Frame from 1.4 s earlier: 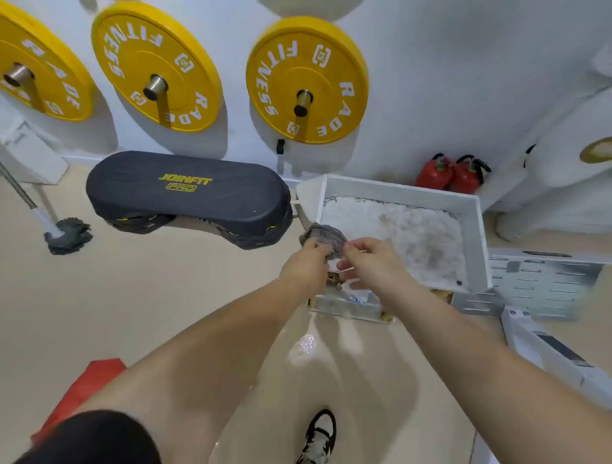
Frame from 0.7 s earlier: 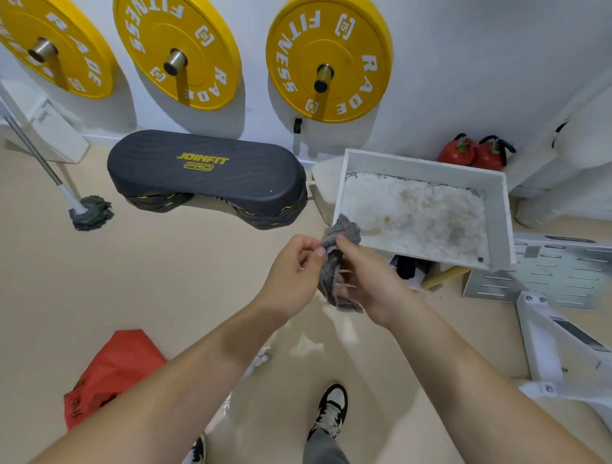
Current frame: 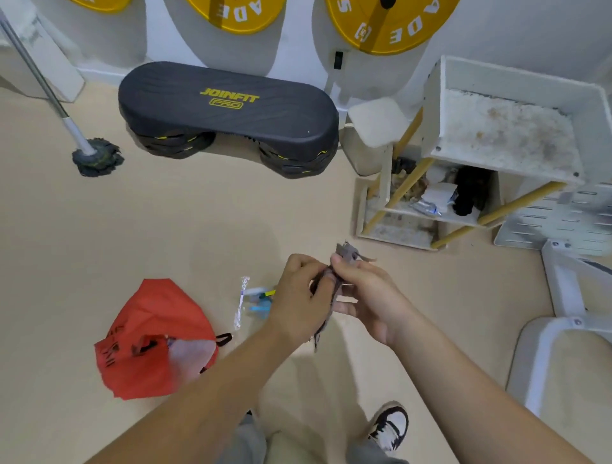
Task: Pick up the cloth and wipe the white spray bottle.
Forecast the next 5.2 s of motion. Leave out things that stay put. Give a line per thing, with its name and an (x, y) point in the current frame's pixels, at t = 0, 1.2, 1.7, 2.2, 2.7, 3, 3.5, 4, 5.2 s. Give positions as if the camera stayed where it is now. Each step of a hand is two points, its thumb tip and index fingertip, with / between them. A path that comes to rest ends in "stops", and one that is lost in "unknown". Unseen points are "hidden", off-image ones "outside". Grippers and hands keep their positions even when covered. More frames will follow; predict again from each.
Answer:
grey striped cloth: (335, 277) (324, 357) (314, 357) (275, 351) (271, 341) (263, 344) (277, 355) (297, 368) (308, 317)
white spray bottle with blue trigger: hidden (282, 372) (282, 372) (281, 345) (281, 325) (278, 332) (290, 373) (314, 388) (310, 356)
left hand: (329, 274)/(334, 280) (332, 333)/(342, 343) (315, 364)/(318, 362) (280, 331)/(276, 331) (276, 322)/(275, 324) (271, 322)/(271, 324) (291, 337)/(297, 330) (317, 320)/(300, 335) (311, 309)/(314, 293)
right hand: (328, 261)/(327, 269) (323, 333)/(309, 335) (319, 332)/(306, 340) (302, 331)/(299, 333) (282, 315)/(287, 314) (285, 318)/(286, 320) (306, 328)/(303, 328) (324, 322)/(322, 324) (306, 311)/(304, 308)

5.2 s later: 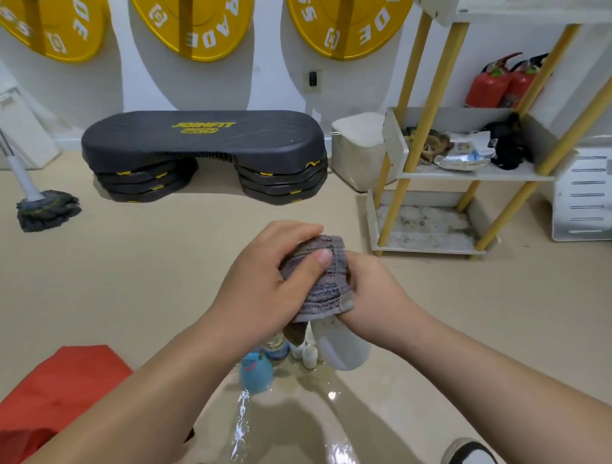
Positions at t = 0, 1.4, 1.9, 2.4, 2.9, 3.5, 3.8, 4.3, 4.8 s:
grey striped cloth: (319, 283) (315, 288) (315, 219) (254, 287) (283, 342) (347, 267) (339, 284) (367, 293) (357, 287)
white spray bottle with blue trigger: (339, 337) (375, 343) (352, 322) (361, 325) (334, 340) (365, 294) (355, 310) (371, 292) (362, 308)
left hand: (323, 254)/(324, 229) (305, 243)/(296, 282) (304, 230)/(323, 225) (240, 202)/(242, 245) (311, 234)/(314, 256) (365, 287)/(363, 307) (334, 258)/(350, 267) (359, 290)/(370, 284) (350, 278)/(360, 286)
right hand: (314, 286)/(309, 277) (332, 281)/(345, 294) (327, 274)/(359, 289) (337, 256)/(366, 281) (329, 261)/(325, 281) (362, 231)/(351, 251) (353, 228)/(344, 239) (364, 233)/(358, 245) (363, 234)/(356, 245)

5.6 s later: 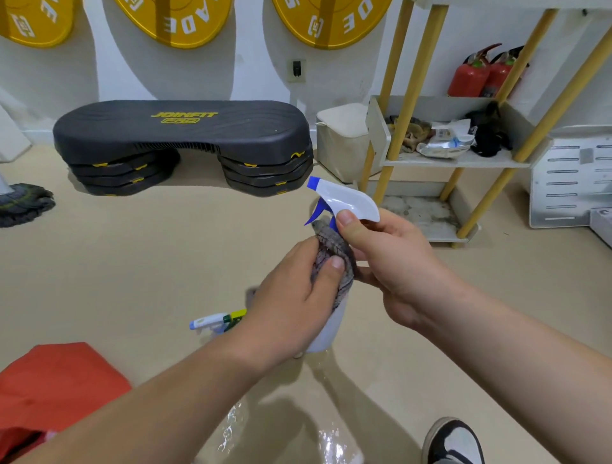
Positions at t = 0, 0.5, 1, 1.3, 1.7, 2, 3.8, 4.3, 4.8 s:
grey striped cloth: (332, 256) (300, 261) (322, 343) (258, 273) (328, 242) (319, 265) hidden (287, 296) (289, 319)
white spray bottle with blue trigger: (333, 273) (355, 220) (336, 261) (359, 223) (359, 223) (339, 231) (325, 270) (324, 266) (327, 259)
left hand: (339, 255)/(345, 261) (352, 273)/(344, 261) (293, 249)/(315, 269) (342, 265)/(346, 246) (340, 274)/(349, 259) (333, 262)/(326, 264) unknown
right hand: (338, 216)/(329, 220) (348, 219)/(339, 218) (361, 207)/(356, 212) (342, 224)/(332, 233) (342, 225)/(331, 235) (312, 234)/(320, 255) (340, 208)/(335, 216) (346, 207)/(344, 213) (354, 201)/(351, 204)

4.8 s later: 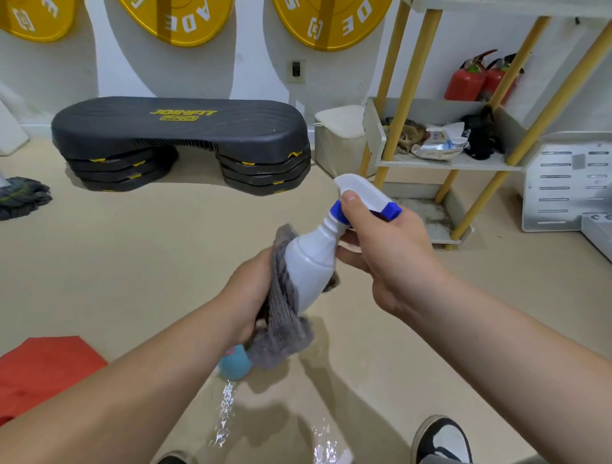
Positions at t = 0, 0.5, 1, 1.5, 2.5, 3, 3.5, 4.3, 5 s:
grey striped cloth: (280, 311) (297, 333) (287, 308) (292, 312) (299, 308) (311, 311) (307, 302) (328, 287) (305, 302)
white spray bottle with blue trigger: (318, 252) (315, 256) (316, 246) (320, 244) (324, 248) (328, 245) (312, 220) (330, 224) (330, 243)
left hand: (293, 241)/(307, 267) (290, 268)/(302, 283) (296, 254)/(317, 277) (295, 229)/(308, 254) (293, 232)/(314, 266) (294, 234)/(319, 262) (310, 233)/(309, 247) (333, 272)/(328, 272) (301, 235)/(320, 255)
right hand: (345, 196)/(342, 199) (326, 198)/(330, 201) (345, 192)/(341, 187) (330, 209)/(325, 205) (350, 194)/(346, 191) (359, 192)/(353, 191) (308, 207)/(321, 227) (315, 223)/(355, 233) (333, 213)/(348, 226)

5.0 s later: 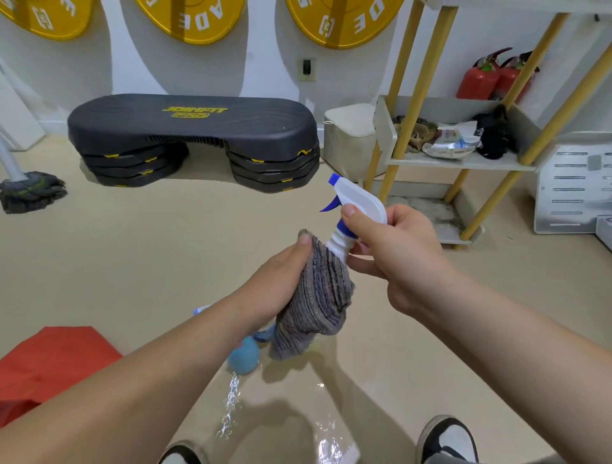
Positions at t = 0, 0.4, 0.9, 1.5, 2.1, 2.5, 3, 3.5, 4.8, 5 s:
grey striped cloth: (316, 297) (313, 300) (317, 288) (306, 306) (300, 279) (300, 316) (328, 310) (326, 291) (333, 306) (336, 317)
white spray bottle with blue trigger: (341, 239) (337, 236) (349, 215) (334, 254) (330, 274) (333, 276) (354, 276) (329, 205) (341, 235) (346, 249)
left hand: (313, 230)/(331, 251) (325, 247)/(337, 276) (312, 224)/(328, 248) (296, 243)/(306, 276) (279, 193)/(314, 210) (313, 240)/(338, 270) (330, 228)/(354, 244) (339, 241)/(338, 228) (320, 236)/(341, 254) (317, 249)/(355, 277)
right hand: (345, 208)/(359, 223) (334, 215)/(339, 215) (332, 218)/(335, 219) (340, 221)/(337, 222) (330, 232)/(318, 238) (338, 220)/(333, 221) (336, 213)/(332, 224) (324, 220)/(340, 222) (349, 206)/(345, 210) (374, 191)/(364, 195)

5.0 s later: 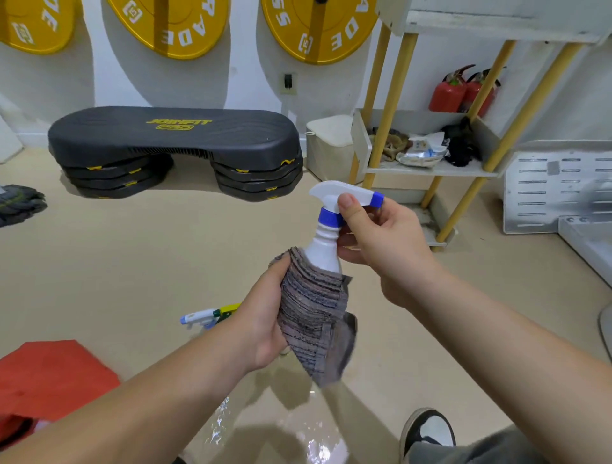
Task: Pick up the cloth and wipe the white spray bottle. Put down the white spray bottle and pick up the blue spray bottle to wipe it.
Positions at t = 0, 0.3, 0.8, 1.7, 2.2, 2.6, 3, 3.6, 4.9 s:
grey striped cloth: (316, 314) (297, 311) (322, 316) (359, 320) (353, 331) (287, 360) (230, 405) (203, 395) (292, 326)
white spray bottle with blue trigger: (323, 251) (320, 265) (386, 295) (401, 305) (410, 312) stops
light blue spray bottle: (234, 355) (234, 355) (234, 355) (234, 355) (234, 355) (234, 355) (234, 355) (222, 354) (324, 310)
left hand: (297, 252)/(332, 277) (284, 273)/(294, 289) (327, 281)/(319, 294) (357, 295)/(355, 312) (355, 304)/(349, 322) (292, 326)/(289, 333) (232, 364)/(233, 367) (196, 375)/(201, 379) (317, 271)/(277, 292)
right hand: (344, 198)/(336, 202) (328, 220)/(330, 214) (384, 262)/(390, 258) (403, 291)/(408, 291) (379, 321)/(384, 338) (308, 332)/(313, 344) (254, 349)/(256, 348) (223, 342)/(224, 340) (311, 279)/(312, 278)

